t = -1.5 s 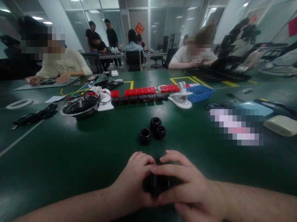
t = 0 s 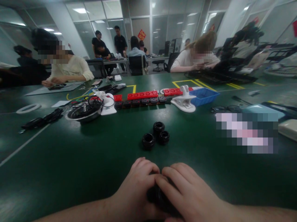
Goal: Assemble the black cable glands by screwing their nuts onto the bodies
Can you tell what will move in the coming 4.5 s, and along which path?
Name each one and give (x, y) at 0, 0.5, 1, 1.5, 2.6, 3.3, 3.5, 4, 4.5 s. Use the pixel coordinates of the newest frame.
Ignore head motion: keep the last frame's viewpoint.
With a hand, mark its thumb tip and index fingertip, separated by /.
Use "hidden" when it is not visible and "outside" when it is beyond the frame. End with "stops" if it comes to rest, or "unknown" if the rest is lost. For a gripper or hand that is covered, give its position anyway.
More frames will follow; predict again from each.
black cable gland with nut: (157, 195) (157, 196) (154, 197) (156, 202) (160, 196) (161, 196) (160, 194) (158, 195) (156, 194)
left hand: (167, 217)/(163, 188) (164, 209)/(164, 186) (163, 205)/(162, 187) (166, 209)/(164, 187) (170, 220)/(164, 187) (169, 212)/(163, 184) (168, 211)/(163, 185) (165, 209)/(162, 186) (166, 209)/(163, 185)
right hand: outside/(155, 183) outside/(155, 185) (168, 221)/(156, 197) outside/(153, 206) (177, 199)/(178, 204) outside/(171, 195) outside/(166, 185) outside/(157, 181) outside/(155, 184)

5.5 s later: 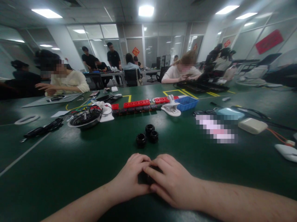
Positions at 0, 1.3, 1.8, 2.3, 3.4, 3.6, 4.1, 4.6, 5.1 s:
black cable gland with nut: (145, 178) (152, 174) (152, 174) (149, 175) (146, 177) (146, 176) (148, 175) (148, 177) (145, 178)
left hand: (153, 188)/(155, 172) (158, 192)/(156, 168) (158, 193)/(156, 169) (155, 192)/(154, 170) (152, 187)/(154, 170) (153, 187)/(154, 170) (154, 191)/(155, 171) stops

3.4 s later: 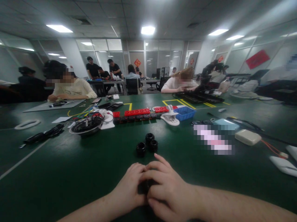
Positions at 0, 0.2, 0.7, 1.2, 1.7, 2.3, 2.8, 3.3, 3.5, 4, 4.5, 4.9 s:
black cable gland with nut: (146, 187) (146, 186) (148, 185) (147, 187) (145, 189) (144, 188) (143, 182) (145, 180) (145, 181) (144, 181) (146, 181) (147, 181)
left hand: (151, 199)/(153, 180) (152, 199)/(154, 180) (153, 203)/(154, 181) (154, 204)/(154, 183) (153, 204)/(153, 184) (155, 202)/(154, 184) (151, 191)/(150, 175) (152, 190)/(150, 177) (151, 191)/(151, 177) (151, 190)/(151, 178) (151, 192)/(151, 179) (152, 192)/(151, 177)
right hand: (152, 202)/(151, 201) (154, 198)/(156, 199) (153, 189)/(155, 183) (142, 201)/(150, 177) (144, 200)/(145, 182) (154, 211)/(143, 188) (151, 189)/(144, 187) (150, 185)/(144, 175) (150, 184)/(144, 174) (151, 184)/(144, 178) (153, 197)/(145, 186) (161, 198)/(156, 190)

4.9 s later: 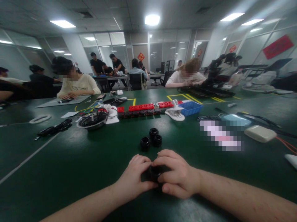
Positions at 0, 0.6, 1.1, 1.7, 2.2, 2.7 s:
right hand: (165, 191)/(160, 182) (157, 182)/(160, 172) (150, 190)/(156, 166) (149, 186)/(149, 166) (154, 180)/(149, 167) (156, 181)/(151, 171)

